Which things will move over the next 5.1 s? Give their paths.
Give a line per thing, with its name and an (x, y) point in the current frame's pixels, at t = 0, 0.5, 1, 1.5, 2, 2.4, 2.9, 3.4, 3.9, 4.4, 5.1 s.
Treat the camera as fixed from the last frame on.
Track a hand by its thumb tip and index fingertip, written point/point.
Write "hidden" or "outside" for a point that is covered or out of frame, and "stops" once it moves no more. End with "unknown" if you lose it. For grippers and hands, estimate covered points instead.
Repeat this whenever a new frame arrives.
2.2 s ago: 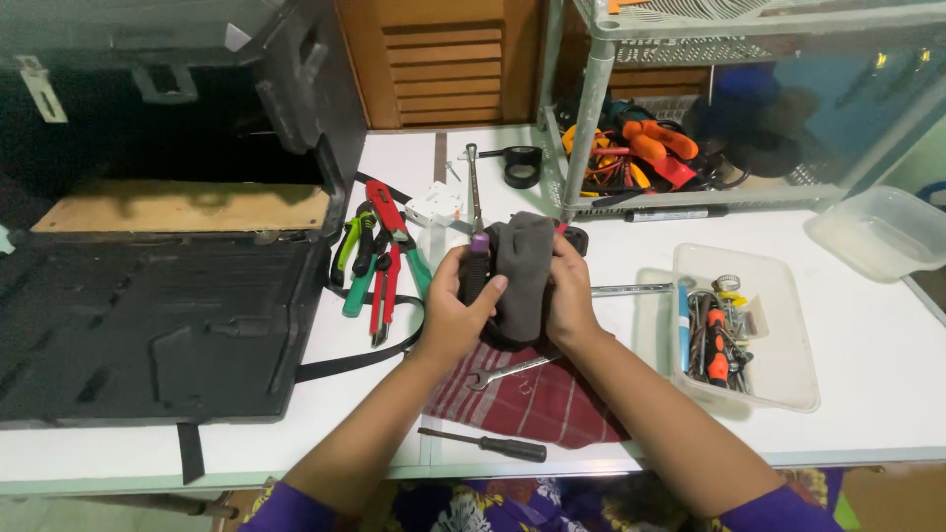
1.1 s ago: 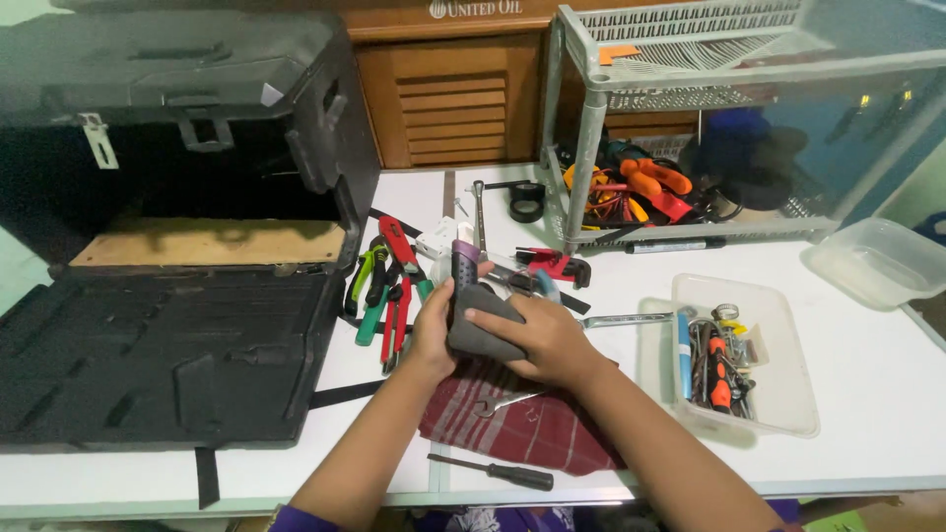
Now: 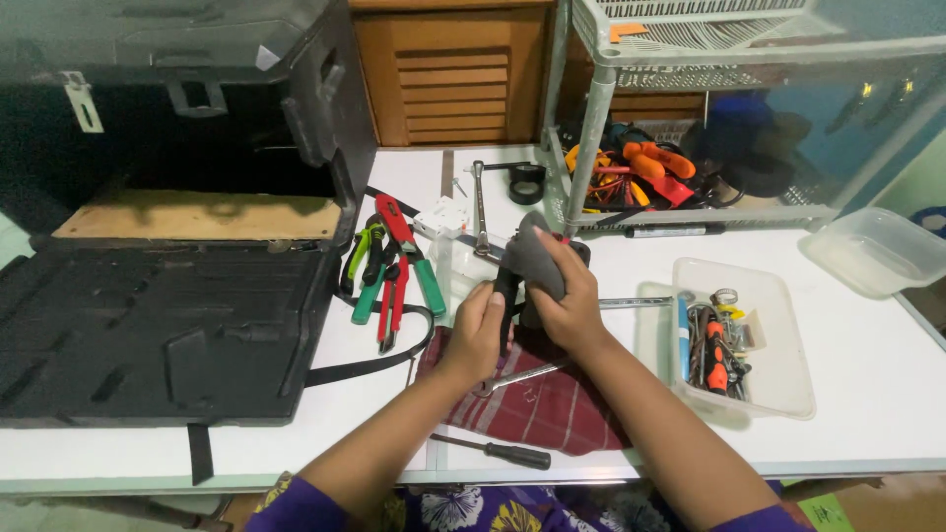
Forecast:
gray cleaning cloth with black trim: (534, 266) (558, 239) (579, 134) (560, 196) (572, 208) (595, 219) (609, 220) (756, 207) (923, 264) (840, 222) (717, 197)
purple and black utility knife: (506, 296) (537, 219) (529, 172) (490, 214) (488, 225) (507, 229) (542, 228) (679, 234) (809, 291) hidden hidden
left hand: (499, 292)/(515, 302) (534, 234)/(534, 194) (522, 216)/(523, 158) (491, 250)/(493, 210) (479, 256)/(487, 217) (493, 269)/(496, 219) (528, 257)/(528, 212) (652, 276)/(662, 224) (654, 303)/(659, 275) (596, 287)/(587, 266) (559, 359)/(554, 338)
right hand: (535, 283)/(539, 230) (567, 211)/(561, 190) (597, 92)/(567, 95) (536, 214)/(535, 169) (552, 222)/(549, 189) (559, 245)/(549, 192) (580, 248)/(563, 197) (728, 236)/(704, 186) (890, 284)/(887, 247) (812, 246)/(827, 207) (687, 225)/(702, 177)

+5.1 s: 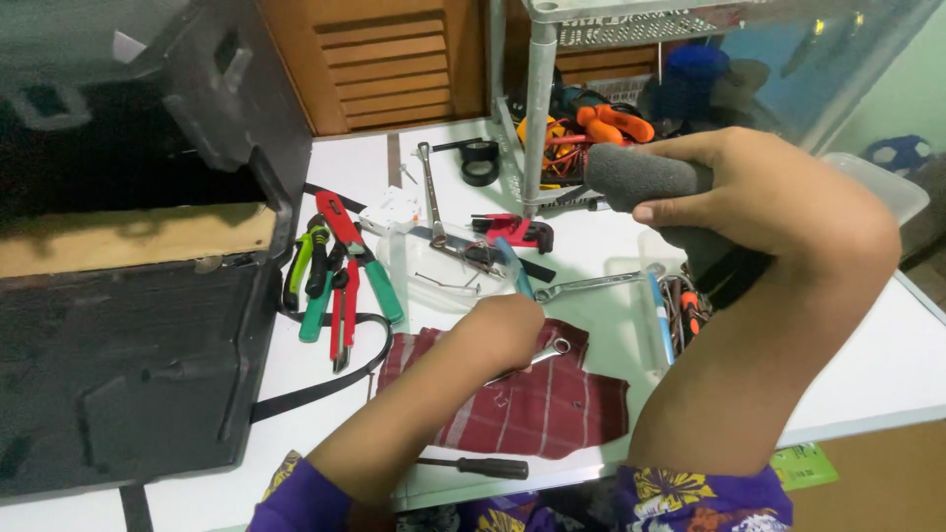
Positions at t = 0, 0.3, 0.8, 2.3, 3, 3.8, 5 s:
gray cleaning cloth with black trim: (665, 183) (628, 192) (589, 190) (503, 228) (487, 217) (524, 243) (570, 226)
silver combination wrench: (526, 362) (540, 352) (496, 280) (418, 238) (422, 236) (421, 221) (463, 249)
left hand: (519, 365)/(512, 342) (515, 355)/(517, 349) (503, 277)/(505, 254) (424, 213)/(407, 197) (438, 242)/(420, 236) (387, 192)/(367, 195) (427, 259)/(415, 257)
right hand: (635, 218)/(648, 159) (605, 230)/(607, 171) (571, 221)/(568, 158) (462, 245)/(458, 185) (449, 253)/(432, 170) (498, 281)/(487, 228) (559, 260)/(548, 233)

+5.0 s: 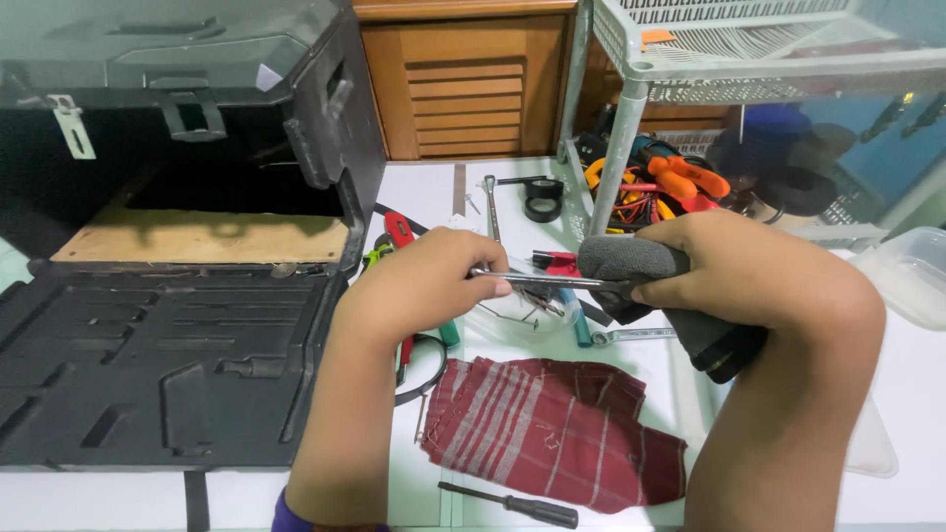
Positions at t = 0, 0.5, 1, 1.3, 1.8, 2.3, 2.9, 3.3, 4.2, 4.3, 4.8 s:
gray cleaning cloth with black trim: (650, 267) (656, 267) (642, 278) (643, 276) (645, 269) (636, 283) stops
silver combination wrench: (544, 279) (565, 299) (550, 292) (554, 293) (544, 282) (539, 285) (533, 281) (535, 278) (537, 276) (535, 276) (552, 285)
left hand: (509, 285)/(495, 281) (551, 328)/(529, 323) (529, 307)/(518, 304) (531, 311)/(520, 306) (512, 283)/(506, 283) (505, 279)/(503, 278) (506, 278)/(498, 273) (510, 276)/(502, 270) (508, 277)/(513, 266) (505, 274)/(511, 263) (517, 274)/(530, 261)
right hand: (638, 299)/(626, 272) (639, 300)/(634, 275) (618, 307)/(612, 269) (619, 310)/(614, 277) (621, 301)/(615, 265) (606, 320)/(589, 258) (602, 313)/(587, 260) (605, 310)/(593, 257) (598, 310)/(590, 257) (595, 310)/(586, 262) (606, 316)/(591, 258)

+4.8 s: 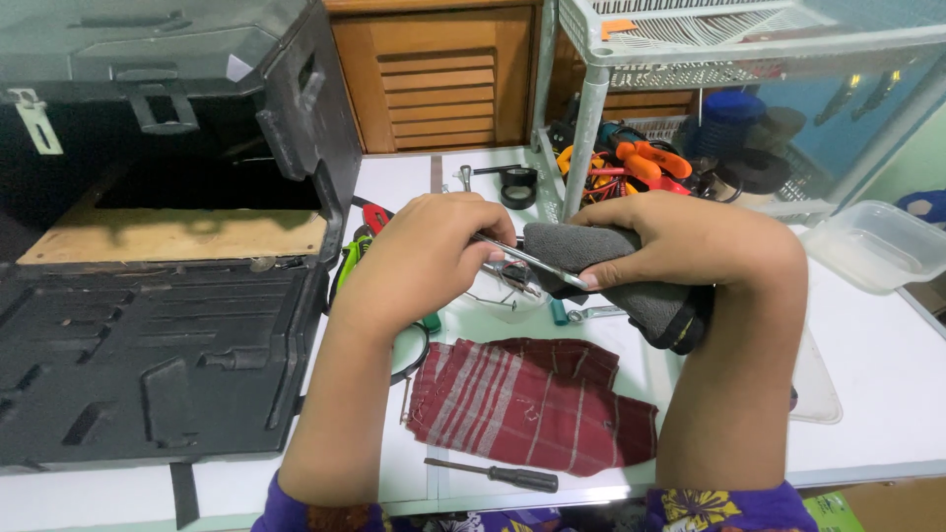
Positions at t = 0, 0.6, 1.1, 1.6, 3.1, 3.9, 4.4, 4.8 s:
gray cleaning cloth with black trim: (606, 253) (603, 259) (598, 262) (596, 264) (603, 276) (579, 287) (581, 254) (594, 222)
silver combination wrench: (525, 259) (523, 265) (523, 268) (524, 269) (527, 261) (524, 263) (532, 238) (541, 172)
left hand: (490, 249)/(502, 236) (505, 261)/(508, 246) (508, 261)/(509, 248) (502, 261)/(508, 247) (503, 260)/(509, 240) (504, 264)/(512, 241) (521, 248)/(524, 226) (537, 205)/(521, 192)
right hand: (578, 286)/(563, 233) (575, 300)/(557, 239) (571, 307)/(551, 245) (567, 310)/(547, 247) (557, 262)/(553, 221) (526, 297)/(525, 255) (548, 270)/(540, 230) (556, 229)/(570, 203)

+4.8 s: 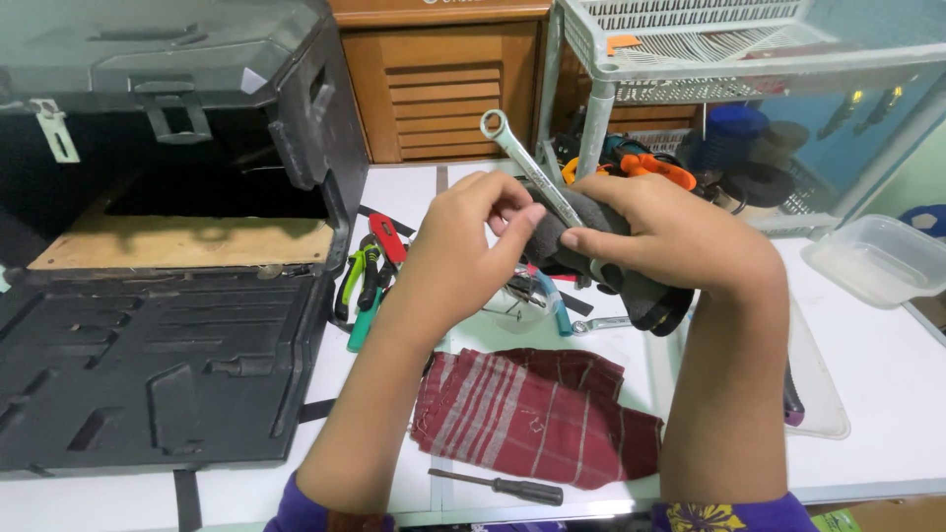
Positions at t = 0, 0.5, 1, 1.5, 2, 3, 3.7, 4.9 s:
gray cleaning cloth with black trim: (599, 236) (564, 269) (591, 247) (583, 233) (573, 215) (564, 234) (562, 228) (530, 252)
silver combination wrench: (547, 188) (484, 193) (466, 176) (471, 195) (461, 193) (454, 200) (465, 210) (464, 209)
left hand: (543, 219)/(527, 206) (486, 162)/(498, 184) (474, 158)/(487, 170) (503, 182)/(494, 197) (526, 221)/(486, 191) (524, 208)/(470, 191) (534, 227)/(483, 184) (525, 215)/(478, 188)
right hand: (561, 243)/(575, 218) (546, 321)/(530, 228) (574, 282)/(550, 217) (569, 260)/(552, 192) (557, 239)/(547, 160) (565, 275)/(543, 219) (560, 258)/(533, 197) (567, 202)/(565, 184)

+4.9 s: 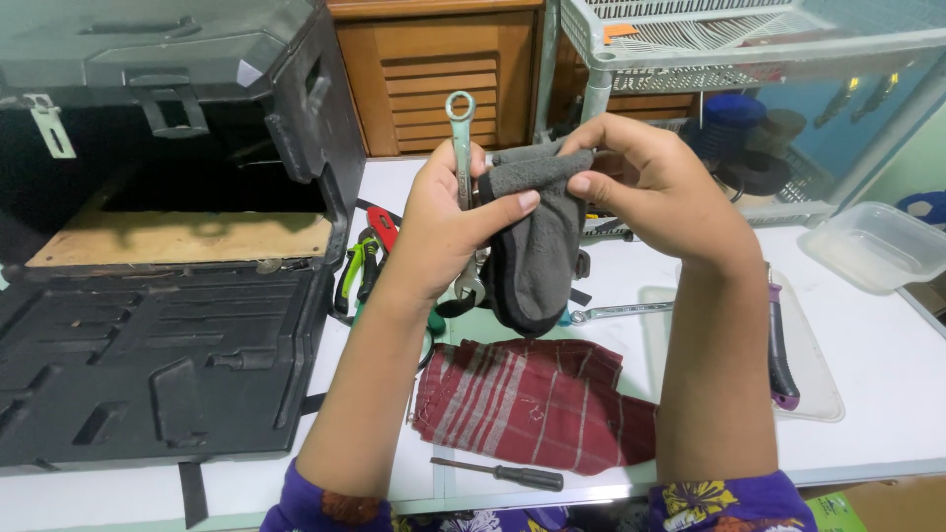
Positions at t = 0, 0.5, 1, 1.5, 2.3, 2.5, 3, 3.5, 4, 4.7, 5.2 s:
gray cleaning cloth with black trim: (532, 236) (548, 234) (520, 239) (542, 238) (550, 238) (552, 234) (560, 235) (545, 246) (561, 256) (597, 229) (610, 222)
silver combination wrench: (464, 192) (471, 201) (465, 202) (472, 206) (471, 206) (469, 206) (482, 207) (491, 210) (497, 213) (517, 226) (522, 227)
left hand: (527, 197)/(477, 171) (531, 190)/(499, 170) (519, 194)/(506, 170) (528, 199)/(521, 168) (529, 195)/(523, 160) (535, 198)/(517, 160) (549, 206)/(520, 173) (545, 204)/(534, 178) (562, 212)/(539, 176) (579, 257)/(566, 204) (578, 259)/(565, 214)
right hand: (569, 184)/(567, 165) (585, 173)/(584, 153) (563, 222)/(553, 181) (560, 205)/(562, 180) (573, 176)/(585, 169) (577, 163)/(588, 149) (566, 170)/(587, 155) (565, 172)/(547, 143) (549, 149)/(566, 165) (608, 116)/(622, 139) (627, 109)/(638, 139)

